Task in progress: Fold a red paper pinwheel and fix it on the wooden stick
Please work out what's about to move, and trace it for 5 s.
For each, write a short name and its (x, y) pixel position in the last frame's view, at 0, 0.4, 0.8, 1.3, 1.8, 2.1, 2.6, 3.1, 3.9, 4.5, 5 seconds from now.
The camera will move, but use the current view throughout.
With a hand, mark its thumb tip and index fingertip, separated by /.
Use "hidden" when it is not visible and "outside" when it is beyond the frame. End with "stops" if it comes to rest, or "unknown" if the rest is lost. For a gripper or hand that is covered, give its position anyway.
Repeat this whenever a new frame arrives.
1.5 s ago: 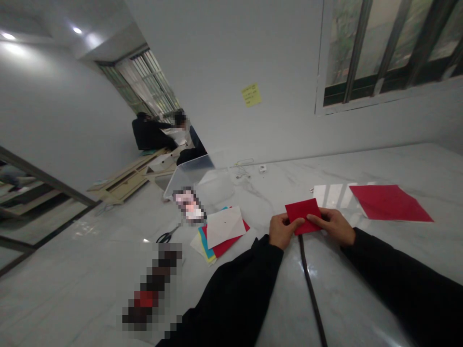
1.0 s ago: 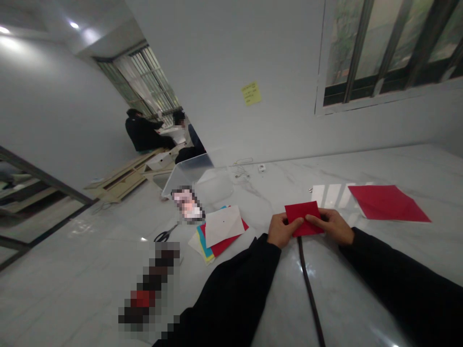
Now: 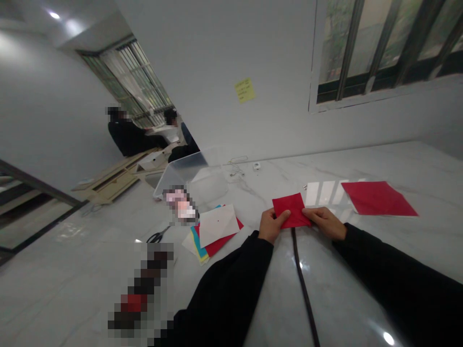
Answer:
folded red paper square: (291, 210) (287, 208) (290, 211) (286, 208) (294, 214) (295, 214) (295, 215) (299, 218) (288, 209) stops
left hand: (291, 211)/(290, 210) (287, 209)/(288, 208) (291, 211)/(290, 211) (287, 208)/(287, 209) (296, 215)/(296, 214) (296, 215)/(295, 214) (296, 215)/(296, 216) (300, 219)/(299, 217) (289, 210)/(289, 209) stops
right hand: (303, 210)/(307, 226) (299, 215)/(302, 228) (298, 218)/(299, 227) (298, 216)/(301, 227) (301, 213)/(296, 215) (301, 214)/(294, 214) (300, 214)/(295, 215) (306, 207)/(299, 217) (301, 211)/(306, 226) (314, 197)/(315, 198) (306, 187)/(307, 187)

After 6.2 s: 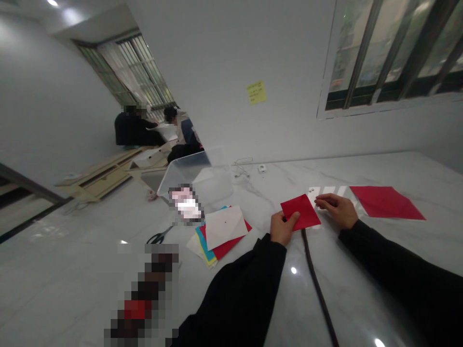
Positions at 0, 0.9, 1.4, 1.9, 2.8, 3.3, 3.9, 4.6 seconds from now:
small metal pin: (316, 200) (306, 217) stops
left hand: (300, 212)/(299, 212) (300, 212)/(300, 212) (301, 212)/(300, 212) (305, 214)/(303, 213) stops
right hand: (317, 200)/(317, 199) (309, 218)/(308, 218) (307, 216)/(305, 217) (308, 215)/(306, 216) (308, 218)/(307, 218) (308, 219)/(308, 217) (309, 219)/(309, 218) (307, 220)/(305, 204)

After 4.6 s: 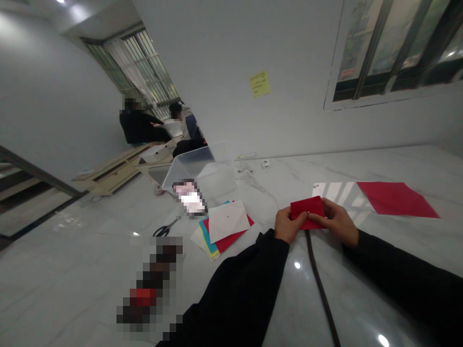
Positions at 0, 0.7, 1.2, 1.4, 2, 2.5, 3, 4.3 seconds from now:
folded red paper square: (307, 213) (329, 199) (322, 211) (320, 208) (322, 208) (321, 209) (322, 211) (313, 185)
dark wooden stick: (319, 282) (318, 280) (301, 205) (281, 248) (286, 252) (285, 247) (285, 250) (288, 237)
small metal pin: (308, 214) hidden hidden hidden hidden hidden hidden (313, 185)
left hand: (309, 213)/(309, 210) (312, 225)/(304, 209) (298, 217)/(297, 203) (300, 216)/(302, 201) (311, 220)/(309, 207) (311, 222)/(311, 211) (312, 227)/(312, 215) (302, 209)/(300, 203)
right hand: (310, 216)/(309, 199) (330, 201)/(325, 201) (325, 213)/(322, 211) (323, 209)/(322, 208) (326, 205)/(323, 203) (325, 205)/(322, 200) (325, 211)/(318, 206) (338, 207)/(330, 203)

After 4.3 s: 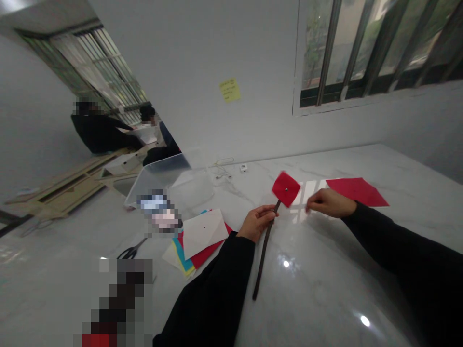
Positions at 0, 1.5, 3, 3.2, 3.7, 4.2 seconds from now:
folded red paper square: (286, 189) (286, 195) (292, 197) (288, 193) stops
small metal pin: (286, 189) (287, 193) (292, 197) (287, 192) (288, 193) (286, 189)
right hand: (310, 208)/(304, 205) (304, 217)/(301, 216) (311, 203)/(306, 189) (315, 213)/(319, 219) (309, 194)/(313, 170) (300, 212)/(297, 215)

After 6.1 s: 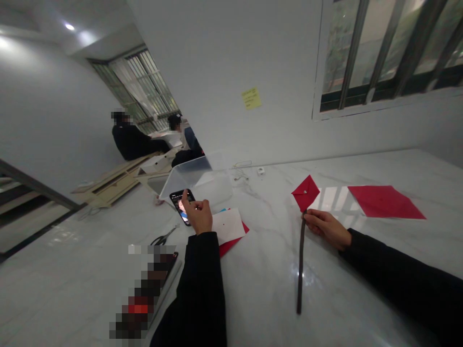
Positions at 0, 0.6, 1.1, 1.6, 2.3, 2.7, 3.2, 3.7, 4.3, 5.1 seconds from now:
folded red paper square: (306, 193) (306, 194) (309, 196) (309, 194) (317, 203) (325, 212) (325, 207) (316, 205) (325, 210) (328, 210)
dark wooden stick: (302, 255) (301, 257) (300, 263) (293, 251) (293, 251) (293, 257) (292, 258) (288, 253) (288, 257) (289, 257)
small metal pin: (305, 191) (306, 192) (308, 194) (309, 193) hidden hidden (326, 208) hidden hidden hidden
right hand: (304, 215)/(306, 221) (304, 216)/(304, 221) (304, 219)/(304, 225) (312, 221)/(307, 211) unknown

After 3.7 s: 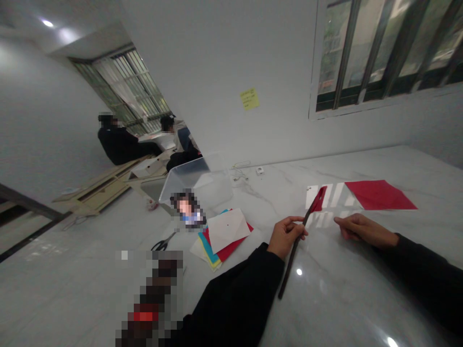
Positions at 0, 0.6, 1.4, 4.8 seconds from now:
folded red paper square: (318, 200) (327, 205) stops
right hand: (334, 219)/(344, 238) (339, 211)/(333, 201) (341, 210)/(337, 198) unknown

